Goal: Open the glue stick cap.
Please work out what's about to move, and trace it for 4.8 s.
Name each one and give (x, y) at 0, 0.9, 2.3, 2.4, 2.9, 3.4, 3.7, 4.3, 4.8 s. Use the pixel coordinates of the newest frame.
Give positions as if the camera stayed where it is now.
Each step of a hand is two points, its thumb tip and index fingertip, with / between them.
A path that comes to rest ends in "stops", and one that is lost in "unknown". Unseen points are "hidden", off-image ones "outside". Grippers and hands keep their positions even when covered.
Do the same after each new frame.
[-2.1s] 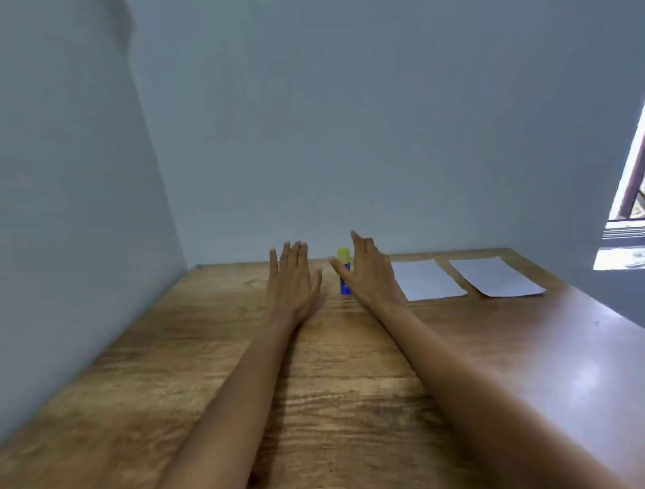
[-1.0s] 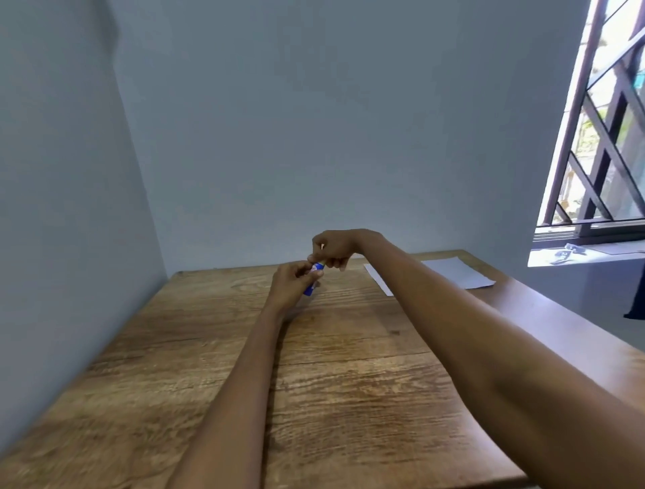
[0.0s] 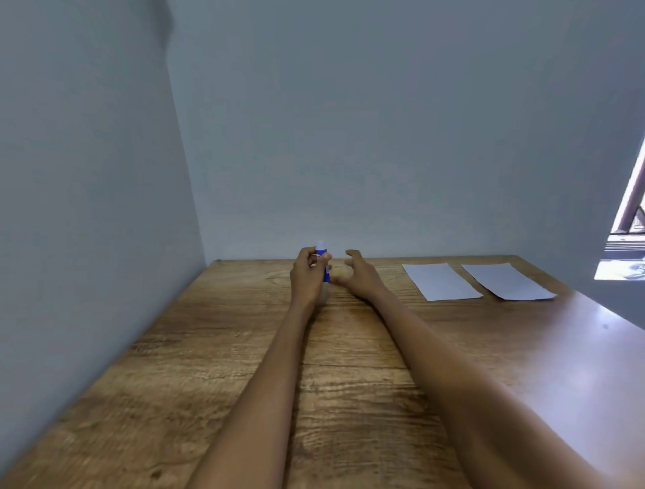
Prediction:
blue glue stick: (322, 262) (370, 241) (359, 248) (366, 246) (351, 237) (348, 238) (362, 240) (366, 248) (383, 252)
left hand: (326, 253)/(324, 252) (377, 231)/(377, 226) (362, 236)/(361, 231) (372, 233)/(371, 231) (353, 224)/(354, 224) (351, 226)/(349, 224) (363, 228)/(360, 227) (367, 239)/(362, 232) (386, 252)/(391, 251)
right hand: (328, 278)/(344, 254) (370, 237)/(345, 238) (366, 249)/(343, 254) (373, 245)/(357, 266) (361, 247)/(346, 248) (356, 236)/(333, 237) (374, 234)/(343, 257) (373, 246)/(356, 250) (384, 244)/(369, 245)

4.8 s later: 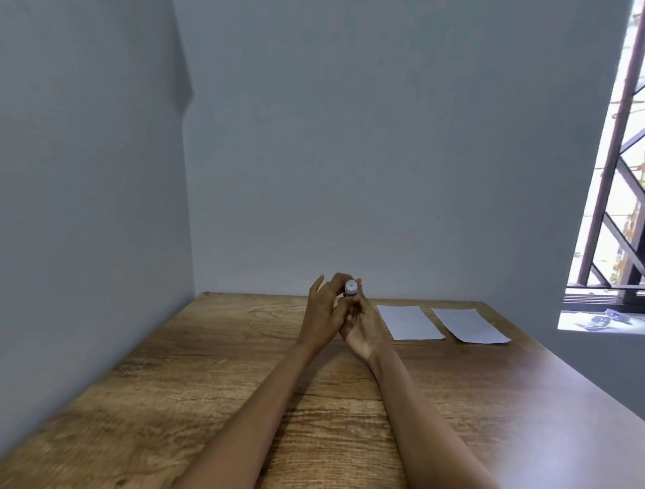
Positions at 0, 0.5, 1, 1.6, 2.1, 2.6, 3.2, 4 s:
blue glue stick: (351, 292) (338, 287) (336, 287) (328, 284) (331, 288) (326, 286) (313, 305) (310, 320)
left hand: (353, 292)/(357, 291) (341, 283)/(341, 280) (338, 281)/(337, 277) (330, 278)/(326, 273) (334, 278)/(328, 273) (332, 278)/(324, 276) (318, 306)/(313, 302) (308, 281)/(308, 284)
right hand: (354, 285)/(340, 286) (346, 286)/(329, 296) (344, 287)/(325, 291) (335, 294)/(321, 293) (340, 289)/(319, 302) (337, 289)/(319, 300) (307, 319)/(306, 317) (362, 316)/(351, 305)

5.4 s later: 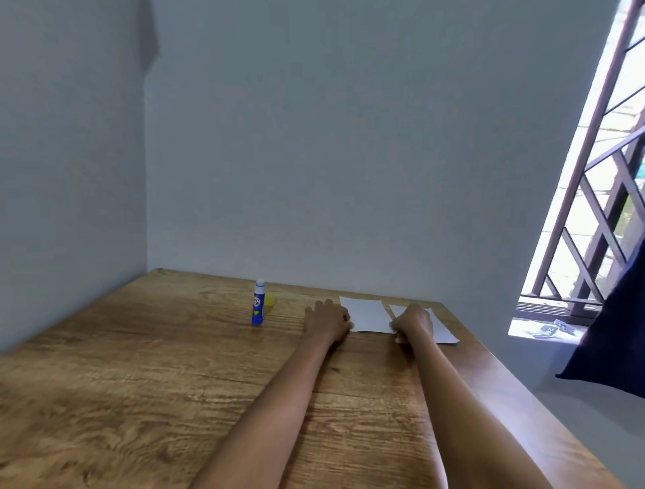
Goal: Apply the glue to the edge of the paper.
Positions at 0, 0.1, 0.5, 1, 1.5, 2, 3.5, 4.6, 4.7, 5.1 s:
blue glue stick: (259, 303) (259, 303) (259, 303) (259, 303) (259, 303) (259, 303) (258, 319) (231, 324) (233, 323) (273, 315)
white paper sheet: (367, 315) (365, 315) (359, 316) (356, 314) (356, 300) (293, 368) (273, 373) stops
left hand: (350, 322)/(346, 317) (352, 324)/(345, 318) (353, 329)/(341, 325) (352, 329)/(340, 324) (336, 287)/(316, 282) (251, 343)/(254, 341) (202, 356)/(219, 351) (206, 356)/(224, 350) (206, 355)/(224, 350) (211, 357)/(224, 354)
right hand: (401, 329)/(399, 327) (399, 329)/(398, 328) (377, 327)/(389, 327) (376, 326)/(387, 324) (375, 318)/(374, 317) (328, 365)/(333, 362) (254, 307)/(257, 308) (219, 314)/(231, 315) (219, 314)/(232, 312) (259, 306)/(270, 306)

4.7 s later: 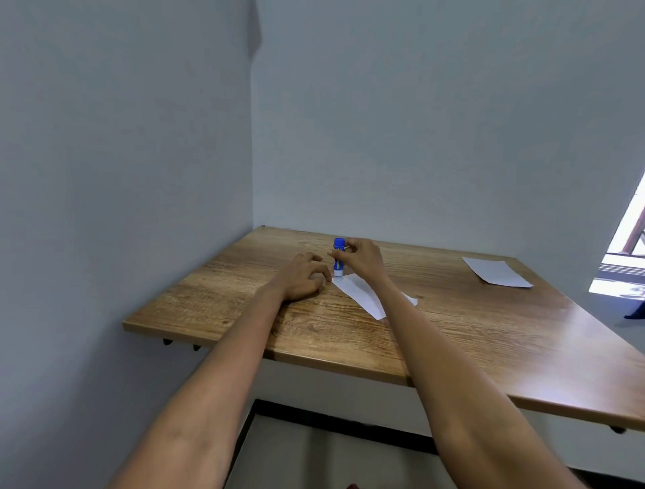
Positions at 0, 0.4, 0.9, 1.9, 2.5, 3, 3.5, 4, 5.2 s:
blue glue stick: (339, 258) (366, 255) (371, 253) (368, 251) (374, 255) (392, 265) (415, 266) (415, 257) (392, 255)
left hand: (320, 280)/(331, 279) (324, 282)/(332, 281) (342, 286)/(330, 282) (359, 286)/(357, 271) (361, 288)/(354, 273) (357, 291)/(346, 275) (356, 292)/(338, 279) (395, 300)/(391, 285) (391, 289)/(380, 273)
right hand: (328, 251)/(335, 252) (354, 247)/(362, 249) (363, 245)/(370, 251) (359, 241)/(367, 243) (363, 246)/(374, 248) (381, 253)/(392, 255) (405, 251)/(413, 256) (406, 242)/(414, 246) (383, 243)/(392, 245)

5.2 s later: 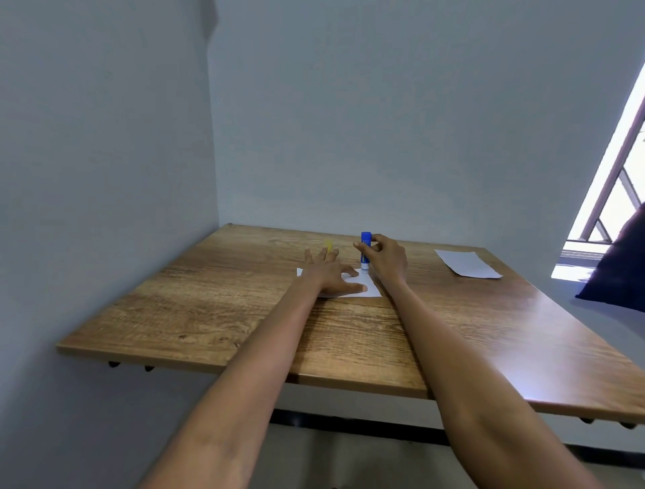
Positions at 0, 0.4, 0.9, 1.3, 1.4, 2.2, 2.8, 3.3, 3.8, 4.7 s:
blue glue stick: (365, 251) (366, 256) (373, 262) (376, 262) (376, 263) (380, 259) (378, 253) (365, 247) (365, 249) (370, 258)
white paper sheet: (339, 282) (337, 284) (333, 286) (330, 287) (330, 287) (331, 296) (346, 290) stops
left hand: (365, 288)/(353, 271) (364, 288)/(350, 271) (361, 284)/(338, 273) (361, 283)/(334, 272) (361, 283)/(334, 272) (352, 270)/(330, 256) (363, 283)/(359, 272) (358, 283)/(350, 271) (357, 284)/(350, 271) (356, 284)/(342, 278)
right hand: (355, 240)/(365, 241) (354, 245)/(364, 243) (361, 252)/(366, 255) (365, 252)/(370, 252) (364, 252)/(370, 253) (371, 246)/(381, 257) (368, 241)/(378, 251) (355, 236)/(364, 243) (354, 239)/(365, 245) (359, 247)/(368, 251)

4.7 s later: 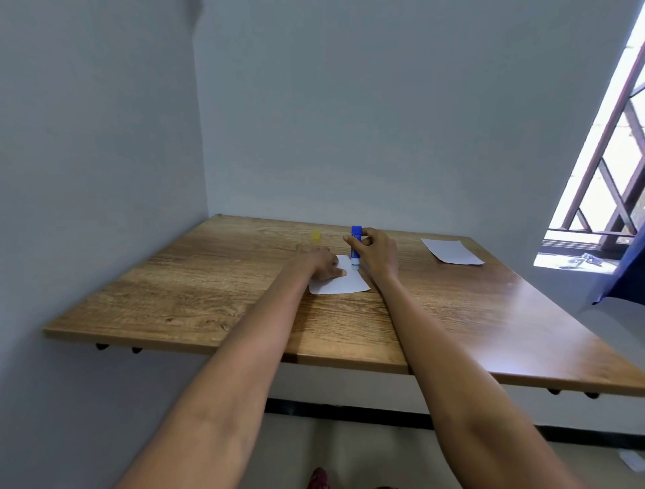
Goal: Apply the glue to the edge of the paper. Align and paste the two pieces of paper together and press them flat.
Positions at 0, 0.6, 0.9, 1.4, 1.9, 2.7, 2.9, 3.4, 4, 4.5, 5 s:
blue glue stick: (356, 245) (366, 257) (374, 263) (386, 233) (354, 216) (349, 226) stops
white paper sheet: (450, 252) (450, 252) (450, 252) (450, 252) (450, 252) (450, 252) (450, 252) (450, 252) (444, 241) (361, 237) (344, 255)
left hand: (342, 271)/(329, 265) (340, 270)/(319, 267) (341, 271)/(319, 269) (340, 257)/(324, 267) (343, 200)/(356, 211) (338, 208)/(342, 219) (347, 212)/(356, 229) (448, 258)/(439, 263) (437, 245)/(422, 235) (348, 240)/(345, 236) (337, 219)/(319, 195)
right hand: (345, 234)/(354, 239) (353, 244)/(362, 252) (363, 249)/(371, 259) (388, 220)/(388, 233) (353, 219)/(353, 217) (346, 243)/(360, 224) (363, 243)/(376, 228) (484, 261)/(498, 256) (473, 252)/(472, 251) (395, 247)/(394, 250) (375, 240)/(374, 246)

